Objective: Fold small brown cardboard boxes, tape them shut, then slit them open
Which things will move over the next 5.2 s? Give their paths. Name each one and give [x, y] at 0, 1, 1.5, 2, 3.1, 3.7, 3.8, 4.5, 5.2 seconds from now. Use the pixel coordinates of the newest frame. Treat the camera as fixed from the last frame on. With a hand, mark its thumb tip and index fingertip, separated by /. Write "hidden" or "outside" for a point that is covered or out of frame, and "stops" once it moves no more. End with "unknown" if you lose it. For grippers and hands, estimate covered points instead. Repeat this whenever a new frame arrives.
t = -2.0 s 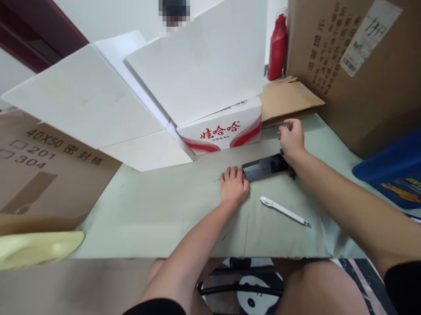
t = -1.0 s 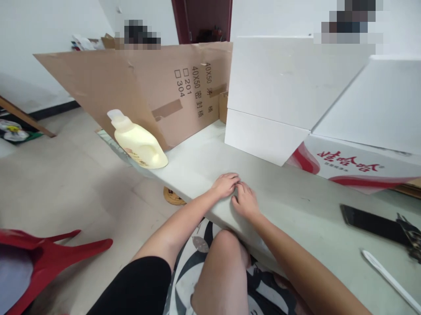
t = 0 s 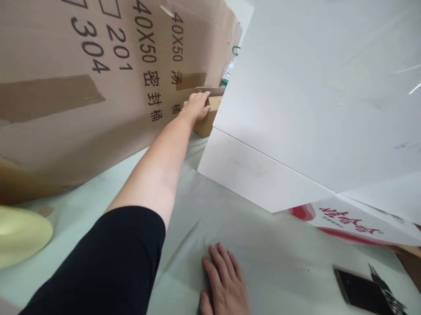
small brown cardboard box: [195, 128] [162, 158] hidden hidden hidden outside outside outside hidden
right hand: [205, 293]/[198, 261] [210, 289]/[206, 260] outside outside unknown

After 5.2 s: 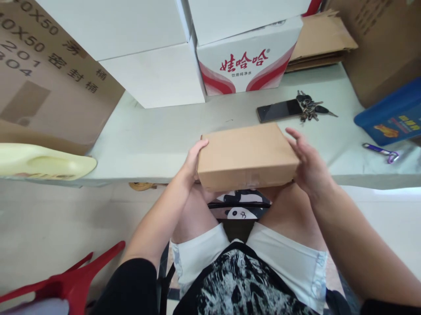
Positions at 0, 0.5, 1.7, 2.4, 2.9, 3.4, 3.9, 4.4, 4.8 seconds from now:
white utility knife: hidden hidden [354, 117] [272, 137] [269, 138] [269, 139] [272, 139] [277, 137] [288, 139]
right hand: [292, 145]/[281, 133] [267, 139]/[267, 133] [316, 118]/[322, 122] [251, 138]/[254, 144] [250, 139]/[253, 147] [251, 141]/[254, 147] [254, 139]/[252, 141] [258, 141]/[254, 140] unknown

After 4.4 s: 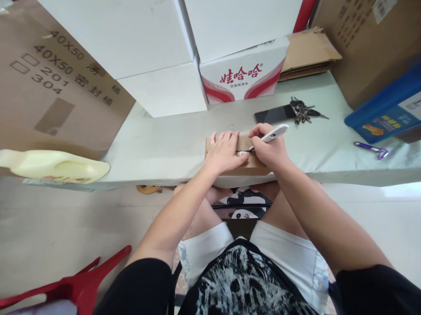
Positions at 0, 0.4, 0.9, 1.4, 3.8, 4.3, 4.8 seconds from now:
small brown cardboard box: [241, 156] [243, 152] [247, 151] [236, 155] [256, 151] [249, 159] [343, 139]
white utility knife: [270, 136] [280, 138] [289, 139] [289, 139] [289, 139] [289, 139] hidden
left hand: [245, 153]/[239, 137] [243, 152]/[240, 132] [228, 146]/[226, 147] [210, 166]/[211, 155] [209, 153]/[217, 160] [197, 146]/[205, 149] [231, 135]/[229, 138]

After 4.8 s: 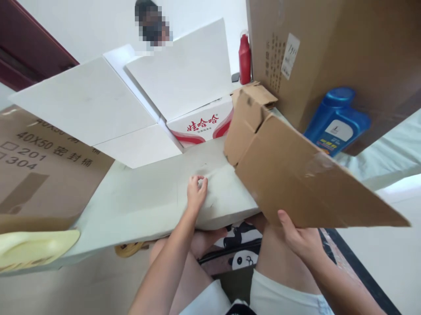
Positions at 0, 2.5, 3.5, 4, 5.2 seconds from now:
small brown cardboard box: [296, 171] [236, 113] stops
left hand: [205, 178]/[205, 180] [147, 194]/[150, 190] [126, 214]/[135, 202] [130, 204]/[135, 197] [120, 207]/[117, 202]
right hand: [281, 207]/[279, 201] [153, 197]/[151, 194] [139, 201]/[139, 199] [150, 195]/[148, 191] [157, 195]/[156, 191]

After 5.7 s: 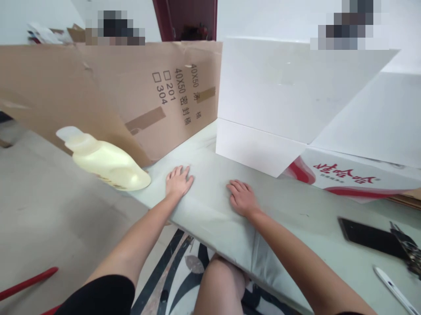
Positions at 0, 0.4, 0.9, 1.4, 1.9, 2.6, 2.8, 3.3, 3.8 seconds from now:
small brown cardboard box: hidden hidden hidden [223, 120] [223, 120] [214, 118] [217, 126] hidden [362, 246]
left hand: [191, 176]/[188, 168] [190, 175]/[188, 167] [190, 176]/[187, 168] [190, 177]/[186, 169] [186, 175]/[188, 173] [207, 122]/[209, 121] [197, 129]/[198, 130] [222, 177]/[215, 181] [412, 271]/[394, 264]
right hand: [232, 195]/[227, 187] [231, 194]/[226, 186] [232, 195]/[226, 187] [232, 195]/[227, 187] [233, 195]/[227, 188] [231, 195]/[226, 187] [232, 196]/[227, 187] [243, 221]/[236, 209] [350, 282]/[384, 254]

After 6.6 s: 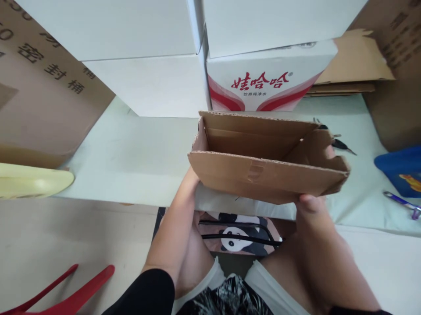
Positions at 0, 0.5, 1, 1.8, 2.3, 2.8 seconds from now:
small brown cardboard box: [263, 162] [258, 167] [260, 170] [260, 171] [256, 171] [255, 171]
left hand: [203, 119]/[214, 126] [175, 153]/[190, 138] [213, 176]/[228, 160] [194, 148]/[219, 136] [202, 177]/[220, 178] [215, 163]/[214, 143]

